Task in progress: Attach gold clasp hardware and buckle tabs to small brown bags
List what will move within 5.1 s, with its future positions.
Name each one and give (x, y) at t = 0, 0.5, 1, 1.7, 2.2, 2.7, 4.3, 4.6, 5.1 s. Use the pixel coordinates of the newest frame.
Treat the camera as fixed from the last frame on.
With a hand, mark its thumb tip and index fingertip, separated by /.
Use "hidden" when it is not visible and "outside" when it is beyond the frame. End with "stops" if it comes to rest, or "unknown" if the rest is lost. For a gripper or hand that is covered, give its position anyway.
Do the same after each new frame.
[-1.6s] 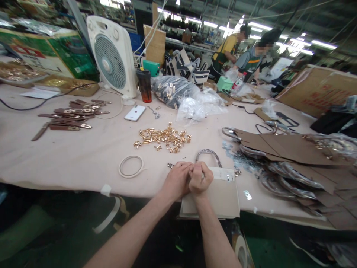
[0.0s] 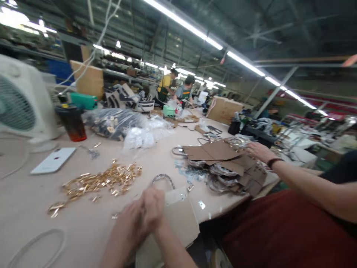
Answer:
hand tool with pale wrapped handle: (167, 189) (175, 180) (182, 172) (183, 176) stops
right hand: (144, 193)/(143, 208) (182, 160)/(181, 168) (186, 182)/(185, 175) outside outside/(127, 263) outside (195, 250)/(191, 254) (198, 251)/(197, 258) (189, 200)/(188, 202)

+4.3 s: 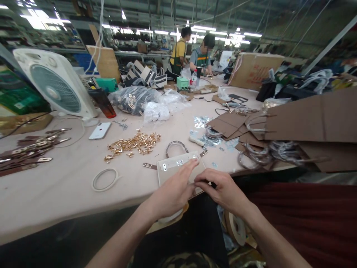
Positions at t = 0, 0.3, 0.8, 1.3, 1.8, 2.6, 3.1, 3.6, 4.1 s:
white tape strip: hidden (173, 215) (165, 211) (164, 212) (162, 215) (151, 228) (148, 228) (145, 228) (143, 235)
right hand: (198, 184)/(195, 186) (201, 186)/(200, 189) (198, 156)/(198, 158) (192, 158)/(192, 153) (181, 175)/(176, 170) (179, 161)/(179, 163) (176, 159)/(175, 157) (171, 172)/(166, 166) (165, 185)/(163, 188)

